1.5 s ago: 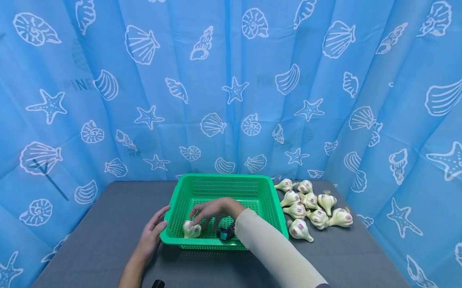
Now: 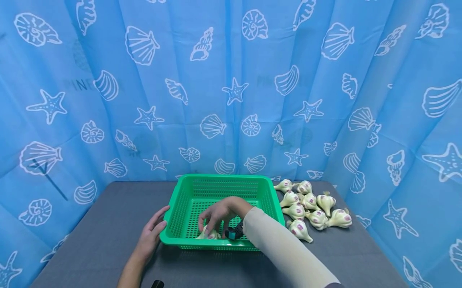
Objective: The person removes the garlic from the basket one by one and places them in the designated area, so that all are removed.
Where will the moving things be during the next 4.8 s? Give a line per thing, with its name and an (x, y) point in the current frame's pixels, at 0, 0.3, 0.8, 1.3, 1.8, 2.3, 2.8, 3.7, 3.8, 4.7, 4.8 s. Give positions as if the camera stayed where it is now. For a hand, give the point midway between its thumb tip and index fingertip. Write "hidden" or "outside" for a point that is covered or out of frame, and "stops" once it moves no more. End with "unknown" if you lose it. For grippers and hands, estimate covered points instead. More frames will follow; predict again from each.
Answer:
white garlic bulb with purple streaks: (209, 234) (219, 234) (224, 224) (228, 207) (242, 203) (260, 198) (280, 198) (325, 215) (326, 219) (330, 235) (330, 235)
right hand: (208, 233) (214, 236) (223, 225) (227, 209) (240, 201) (258, 194) (279, 195) (324, 210) (326, 213) (328, 230) (328, 230)

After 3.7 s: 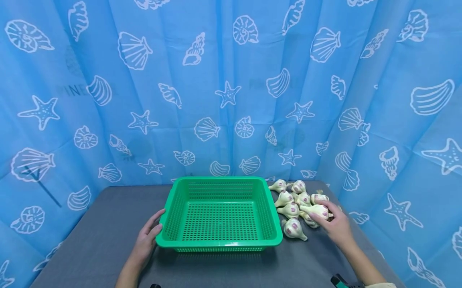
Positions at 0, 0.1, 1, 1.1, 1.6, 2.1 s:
white garlic bulb with purple streaks: (318, 213) (319, 216) (323, 232) stops
right hand: (317, 208) (319, 211) (322, 227) (322, 228) stops

